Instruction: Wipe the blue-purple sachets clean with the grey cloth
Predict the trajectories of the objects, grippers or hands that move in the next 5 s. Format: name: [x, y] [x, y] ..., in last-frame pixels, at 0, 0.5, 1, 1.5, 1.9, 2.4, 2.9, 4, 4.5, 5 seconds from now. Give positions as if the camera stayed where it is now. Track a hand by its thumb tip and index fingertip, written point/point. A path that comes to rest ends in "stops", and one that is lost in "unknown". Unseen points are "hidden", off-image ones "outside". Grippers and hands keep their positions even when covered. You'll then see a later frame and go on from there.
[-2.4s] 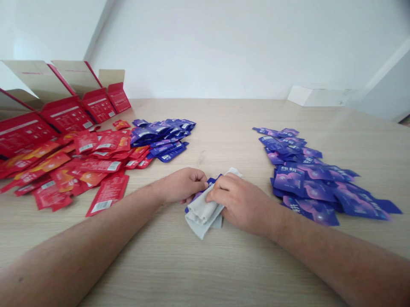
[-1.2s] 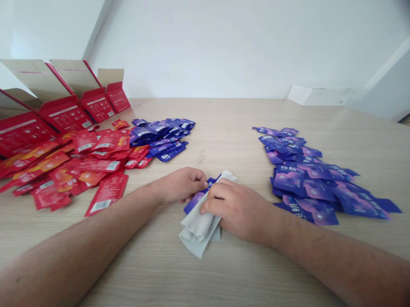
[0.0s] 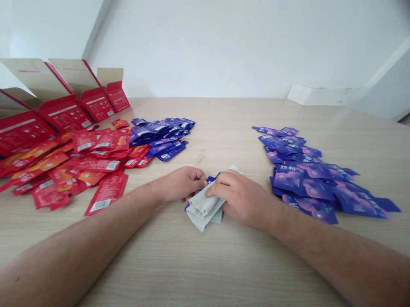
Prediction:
folded grey cloth: [208, 203] [204, 220] [206, 209] [205, 215] [203, 222] [206, 210] [207, 208] [203, 220] [206, 210] [206, 209]
right hand: [221, 202]/[208, 200] [217, 209]/[206, 210] [219, 206]/[207, 204] [217, 208]/[207, 208] [216, 211]/[205, 211] [219, 205]/[207, 205] [220, 203]/[207, 202] [218, 209]/[206, 209] [219, 206]/[207, 204] [219, 205]/[207, 203]

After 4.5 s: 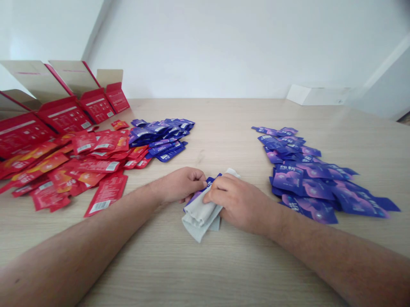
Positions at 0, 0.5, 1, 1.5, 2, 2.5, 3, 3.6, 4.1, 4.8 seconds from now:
folded grey cloth: [206, 211] [206, 210] [218, 177] [224, 167] [225, 164] [224, 167] [222, 169] [218, 176] [213, 188] [204, 211]
blue-purple sachet: [197, 196] [198, 195] [190, 188] [198, 216] [197, 210] [197, 206] [195, 208] [199, 207] [201, 208] [194, 201]
left hand: [211, 186]/[205, 192] [210, 186]/[205, 192] [198, 171]/[190, 177] [203, 191]/[198, 194] [199, 188]/[202, 190] [211, 195]/[199, 177] [212, 200]/[201, 192] [209, 190]/[200, 194] [204, 188]/[200, 192] [207, 189]/[203, 194]
right hand: [219, 206]/[206, 205] [219, 205]/[207, 204] [232, 175]/[221, 169] [238, 167]/[228, 161] [240, 165]/[231, 159] [239, 166]/[230, 160] [238, 169]/[226, 162] [233, 173]/[223, 168] [228, 183]/[216, 178] [215, 203]/[203, 204]

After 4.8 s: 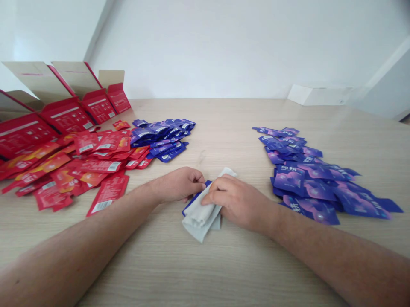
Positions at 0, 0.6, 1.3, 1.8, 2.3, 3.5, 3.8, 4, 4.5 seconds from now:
folded grey cloth: [205, 211] [204, 213] [207, 204] [201, 228] [205, 210] [207, 204] [206, 207] [200, 227] [206, 208]
blue-purple sachet: [195, 201] [196, 199] [204, 205] [196, 202] [197, 197] [202, 203] [198, 196] [196, 202] [198, 197]
right hand: [216, 203]/[203, 204] [217, 205]/[203, 205] [219, 202]/[204, 201] [214, 216]/[200, 217] [217, 206]/[204, 205] [217, 203]/[205, 201] [217, 204]/[203, 203] [214, 215]/[200, 216] [218, 205]/[203, 203]

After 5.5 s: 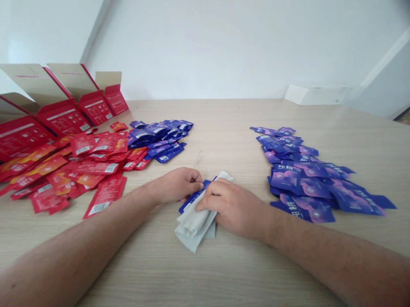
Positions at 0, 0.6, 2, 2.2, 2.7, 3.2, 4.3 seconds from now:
folded grey cloth: [200, 217] [198, 221] [200, 217] [203, 206] [200, 216] [201, 214] [203, 206]
right hand: [213, 209]/[199, 209] [214, 211]/[199, 211] [215, 208]/[200, 208] [216, 204]/[201, 202] [215, 208]/[200, 208] [213, 209]/[200, 207] [216, 204]/[202, 202]

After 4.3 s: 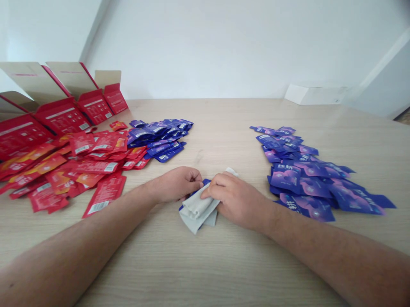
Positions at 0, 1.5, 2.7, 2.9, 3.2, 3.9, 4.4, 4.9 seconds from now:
folded grey cloth: [203, 206] [211, 194] [221, 203] [223, 204] [217, 194] [231, 156] [215, 184] [220, 186]
blue-purple sachet: [197, 198] [139, 122] hidden hidden hidden hidden hidden hidden
blue-purple sachet: hidden hidden [301, 165] [278, 161] [238, 137] [208, 183] [214, 200] [214, 196]
left hand: [205, 186]/[201, 191] [144, 125]/[134, 130] [297, 164]/[292, 161] [283, 152]/[275, 152] [237, 131]/[231, 137] [207, 178]/[203, 180] [209, 189]/[208, 194] [210, 185]/[210, 189]
right hand: [216, 203]/[202, 201] [223, 189]/[211, 185] unknown

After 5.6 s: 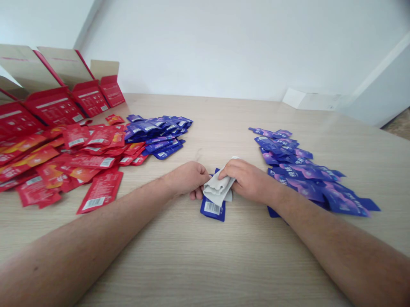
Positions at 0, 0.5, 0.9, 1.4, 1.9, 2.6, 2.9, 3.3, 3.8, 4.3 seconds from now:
folded grey cloth: [218, 187] [214, 193] [214, 195] [209, 215] [212, 201] [211, 205] [210, 207] [213, 201] [211, 214] [213, 205]
blue-purple sachet: [214, 202] [212, 204] [213, 205] [209, 184] [212, 180] [211, 182] [211, 182] [212, 181] [209, 188] [211, 183]
right hand: [230, 181]/[219, 181] [223, 191]/[212, 190] [223, 192]/[212, 191] [219, 203]/[209, 205] [220, 201]/[210, 200] [221, 201]/[211, 200] [221, 202]/[211, 202] [222, 200]/[211, 200] [221, 206]/[211, 207] [222, 203]/[213, 204]

